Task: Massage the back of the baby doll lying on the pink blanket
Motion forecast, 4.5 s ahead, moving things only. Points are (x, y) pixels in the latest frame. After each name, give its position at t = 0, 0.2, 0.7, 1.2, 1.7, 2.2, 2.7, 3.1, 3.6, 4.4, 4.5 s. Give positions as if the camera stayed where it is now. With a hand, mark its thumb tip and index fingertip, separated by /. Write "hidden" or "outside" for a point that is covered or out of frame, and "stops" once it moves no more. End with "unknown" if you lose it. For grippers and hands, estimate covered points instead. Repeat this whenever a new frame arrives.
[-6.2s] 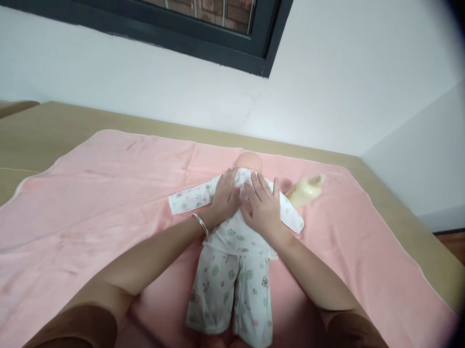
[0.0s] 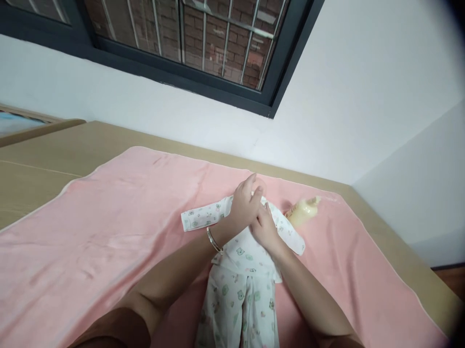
left hand: (260, 189)/(258, 176) (249, 190)/(249, 184) (250, 197)/(255, 195) (245, 199)/(250, 196) (247, 198)/(250, 196) (250, 202)/(252, 197) (251, 206)/(254, 200) (251, 208)/(251, 199) (255, 210)/(256, 204) (250, 211)/(253, 205) (250, 210)/(252, 200)

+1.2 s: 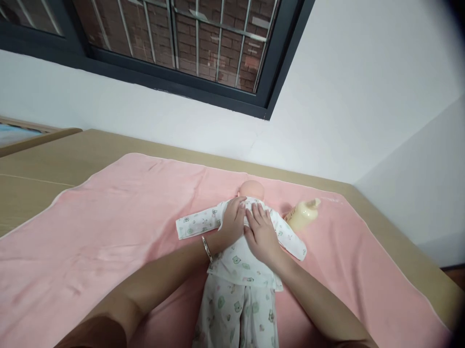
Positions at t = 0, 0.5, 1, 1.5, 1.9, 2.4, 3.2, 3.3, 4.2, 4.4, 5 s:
left hand: (242, 204)/(247, 200) (243, 203)/(247, 200) (246, 207)/(249, 201) (248, 211)/(251, 204) (248, 213)/(248, 203) (252, 215)/(254, 209) (248, 216)/(251, 209) (247, 215)/(249, 205) stops
right hand: (247, 224)/(245, 208) (245, 230)/(242, 213) (247, 228)/(247, 210) (252, 217)/(256, 202) (257, 213)/(260, 204) (257, 217)/(258, 205) (255, 222)/(258, 207) (254, 221)/(259, 206) (257, 220)/(257, 209) (257, 218)/(258, 204) (257, 217)/(258, 203)

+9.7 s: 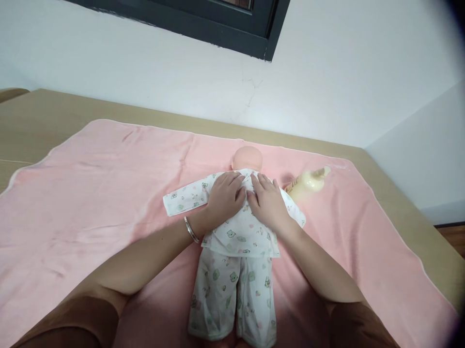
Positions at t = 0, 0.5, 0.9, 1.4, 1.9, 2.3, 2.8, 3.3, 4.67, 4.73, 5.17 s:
left hand: (242, 187)/(246, 178) (242, 186)/(246, 176) (241, 186)/(242, 175) (241, 186)/(243, 173) (233, 182)/(238, 169) (234, 182)/(238, 169) (235, 181)/(238, 170) (240, 182)/(242, 171) (284, 182)/(312, 193) (284, 188)/(312, 194) (268, 203)/(284, 197)
right hand: (249, 191)/(251, 175) (250, 188)/(252, 173) (249, 189)/(253, 174) (250, 188)/(253, 172) (242, 198)/(238, 182) (245, 196)/(243, 177) (241, 199)/(239, 180) (253, 253)/(244, 223) (289, 191)/(293, 156) (273, 206)/(278, 168) (215, 307)/(236, 243)

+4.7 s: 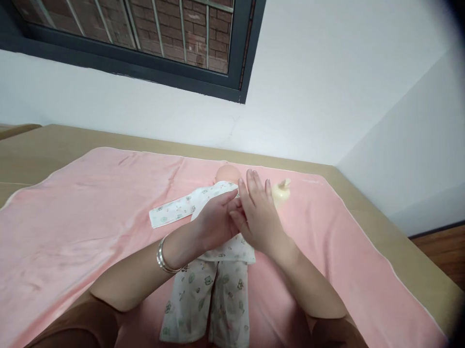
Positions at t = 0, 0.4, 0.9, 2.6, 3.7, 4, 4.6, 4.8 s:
left hand: (243, 192)/(264, 196) (226, 202)/(247, 201) (207, 181)/(233, 189) (221, 209)/(241, 204) (213, 178)/(219, 181) (213, 181)/(220, 185) (213, 183)/(220, 187) (215, 186)/(221, 189)
right hand: (237, 208)/(239, 178) (179, 286)/(192, 222) (169, 288)/(183, 227) (203, 234)/(199, 197) (216, 211)/(224, 194) (221, 199)/(229, 186) (218, 202)/(215, 189) (220, 201)/(220, 188)

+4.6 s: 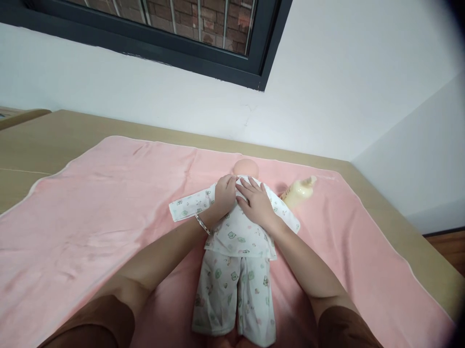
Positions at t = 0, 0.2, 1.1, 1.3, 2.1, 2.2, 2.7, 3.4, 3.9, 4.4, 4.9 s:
left hand: (233, 178)/(239, 182) (235, 181)/(240, 184) (238, 191)/(241, 182) stops
right hand: (238, 197)/(235, 184) (240, 196)/(239, 183) (250, 191)/(252, 183) (250, 193)/(250, 185) (249, 197)/(251, 185) (248, 197)/(253, 186) (247, 196)/(246, 182) (248, 195)/(250, 181) (248, 194)/(251, 181) (248, 195)/(255, 182) (248, 198)/(250, 184)

